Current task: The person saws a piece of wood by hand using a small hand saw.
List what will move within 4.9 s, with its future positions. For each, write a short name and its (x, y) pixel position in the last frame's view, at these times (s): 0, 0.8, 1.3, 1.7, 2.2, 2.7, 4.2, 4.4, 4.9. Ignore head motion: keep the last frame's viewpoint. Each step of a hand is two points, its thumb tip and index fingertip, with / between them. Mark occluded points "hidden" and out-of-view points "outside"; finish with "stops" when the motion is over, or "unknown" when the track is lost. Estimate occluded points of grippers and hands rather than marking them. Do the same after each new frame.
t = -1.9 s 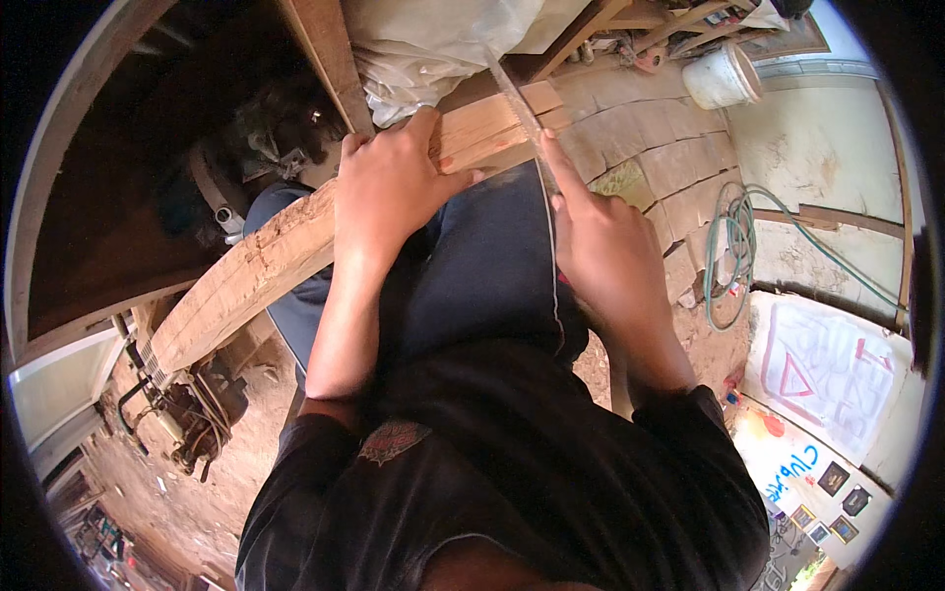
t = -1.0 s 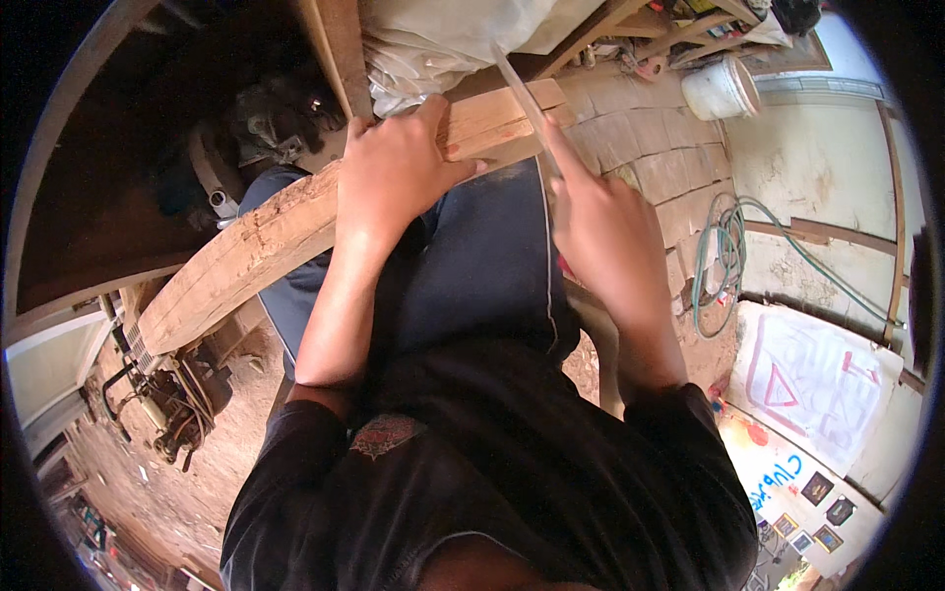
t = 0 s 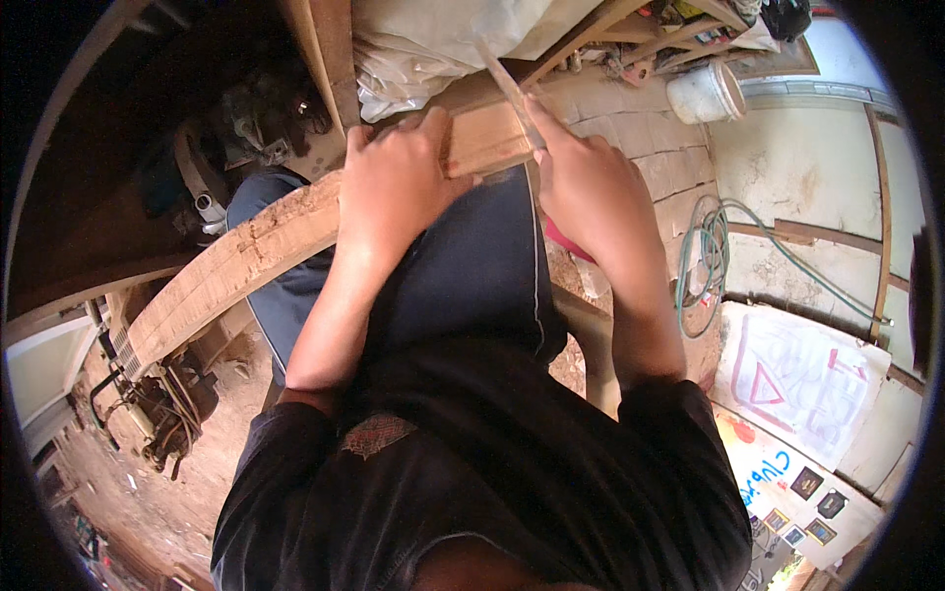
long wooden beam: (325, 214) (317, 208) (296, 205) (312, 206) stops
small hand saw with red handle: (539, 148) (658, 180) (574, 163) (557, 158) (577, 159) (575, 158) (611, 101) (626, 98) (615, 185)
left hand: (466, 173)/(432, 133) (462, 173)/(427, 130) (465, 159)/(421, 109) (491, 216)/(476, 225) (530, 288)/(537, 271) (542, 294)/(523, 277) (318, 172)/(270, 134) (305, 170)/(276, 157) (479, 168)/(419, 94)
right hand: (545, 149)/(530, 91) (644, 183)/(664, 137) (590, 145)/(573, 140) (577, 138)/(561, 134) (600, 145)/(583, 134) (599, 137)/(580, 132) (592, 132)/(607, 113) (637, 153)/(656, 104) (645, 254)/(667, 203)

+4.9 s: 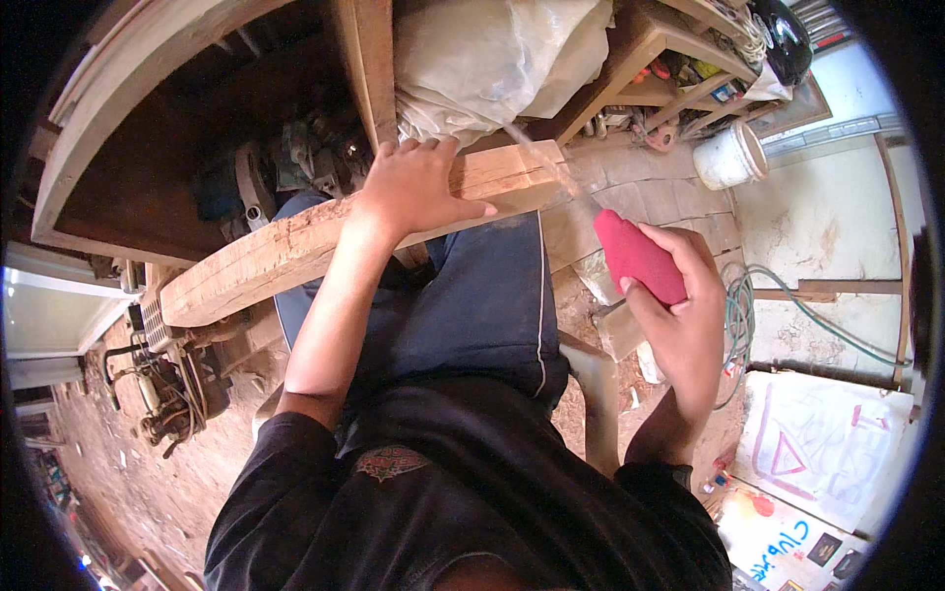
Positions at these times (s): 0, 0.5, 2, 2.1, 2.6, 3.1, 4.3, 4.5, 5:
small hand saw with red handle: (602, 216) (595, 198) (594, 185) (599, 189) (598, 194) (602, 201) (590, 189) (549, 169) (534, 166)
left hand: (492, 207)/(447, 143) (491, 215)/(449, 173) (475, 216)/(441, 178) (472, 214)/(439, 178) (475, 215)/(437, 176) (480, 214)/(444, 169) (482, 212)/(444, 175) (479, 209)/(445, 169) (480, 210)/(449, 167)
right hand: (634, 280)/(650, 229) (638, 266)/(659, 214) (738, 306)/(683, 219) (743, 320)/(686, 229) (743, 347)/(685, 245) (743, 364)/(688, 259) (720, 344)/(672, 247) (662, 272)/(609, 199) (629, 224)/(585, 183)

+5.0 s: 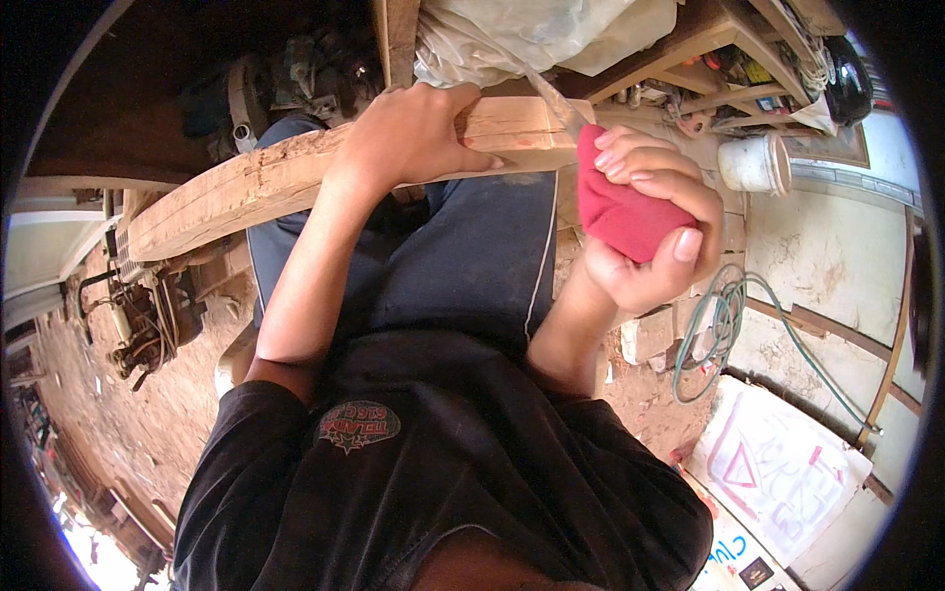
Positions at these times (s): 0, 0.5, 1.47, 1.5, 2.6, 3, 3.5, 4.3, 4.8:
long wooden beam: (332, 163) (329, 161) (348, 171) (350, 170) (366, 202) (358, 198) (351, 198) (358, 210) (347, 181)
small hand saw with red handle: (585, 131) (583, 132) (589, 200) (589, 204) (567, 253) (565, 264) (571, 254) (617, 255) (590, 252)
left hand: (494, 160)/(466, 106) (494, 167)/(462, 116) (511, 170)/(483, 127) (512, 174)/(486, 130) (492, 202)/(503, 157) (491, 201)/(504, 155) (493, 201)/(495, 153) (492, 195)/(508, 164) (493, 181)/(487, 136)
right hand: (689, 241)/(641, 169) (665, 212)/(633, 164) (579, 267)/(605, 217) (577, 268)/(602, 222) (543, 285)/(557, 278) (548, 289)/(542, 282) (582, 251)/(551, 284) (586, 270)/(599, 249) (589, 279)/(604, 238)

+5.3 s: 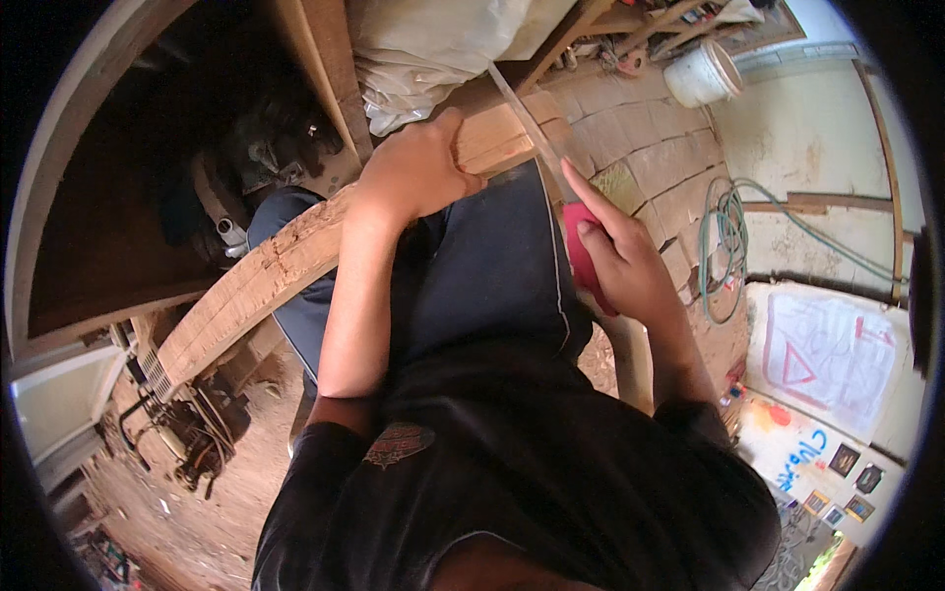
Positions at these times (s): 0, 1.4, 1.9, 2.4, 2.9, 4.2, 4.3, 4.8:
long wooden beam: (337, 229) (333, 220) (328, 224) (318, 222) (313, 227) (314, 211) (309, 210) (304, 199)
small hand saw with red handle: (571, 202) (560, 184) (575, 195) (579, 208) (554, 193) (557, 184) (548, 182) (540, 172)
left hand: (477, 180)/(451, 139) (466, 181)/(437, 143) (466, 179)/(434, 143) (459, 176)/(425, 135) (457, 169)/(426, 116) (470, 154)/(404, 107) (471, 149)/(403, 106) (474, 137)/(405, 94)
right hand: (588, 221)/(571, 161) (565, 201)/(546, 135) (583, 217)/(559, 147) (585, 234)/(569, 177) (557, 236)/(543, 156) (558, 221)/(545, 150) (552, 219)/(534, 152) (542, 210)/(533, 142)

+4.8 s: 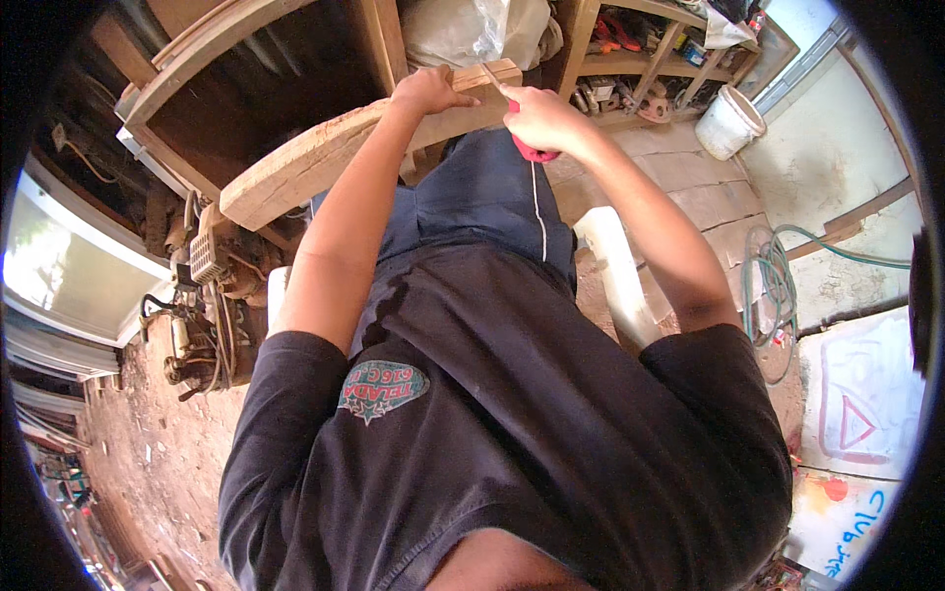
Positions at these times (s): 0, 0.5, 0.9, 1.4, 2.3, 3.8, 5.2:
right hand: (511, 122)/(509, 90) (517, 107)/(511, 76) (513, 118)/(510, 95) (509, 103)/(507, 76) stops

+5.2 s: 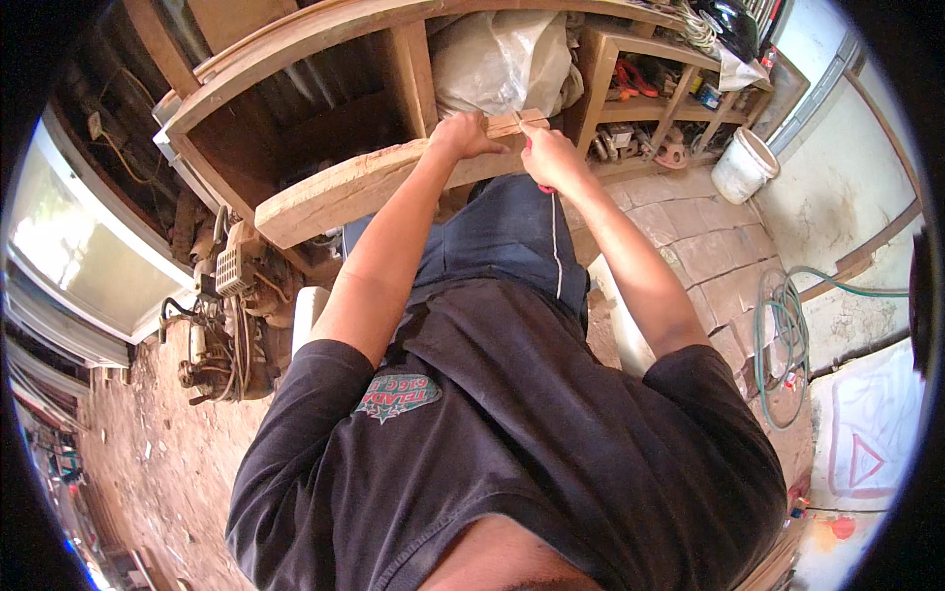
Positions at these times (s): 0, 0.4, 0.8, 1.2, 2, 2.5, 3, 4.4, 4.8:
small hand saw with red handle: (529, 140) (533, 140) (538, 144) (540, 149) (535, 139) (534, 140) (533, 140) (570, 148) (547, 125)
left hand: (510, 152)/(475, 128) (514, 153)/(478, 132) (511, 153)/(478, 132) (507, 154)/(473, 131) (511, 150)/(477, 125) (509, 152)/(476, 128) (512, 150)/(477, 131) (476, 161)/(453, 148) (479, 158)/(461, 150)
right hand: (531, 148)/(526, 122) (535, 152)/(529, 128) (542, 156)/(534, 137) (543, 160)/(537, 143) (540, 149)/(532, 127) (538, 148)/(529, 130) (531, 148)/(526, 128) (559, 164)/(562, 154) (536, 146)/(546, 125)

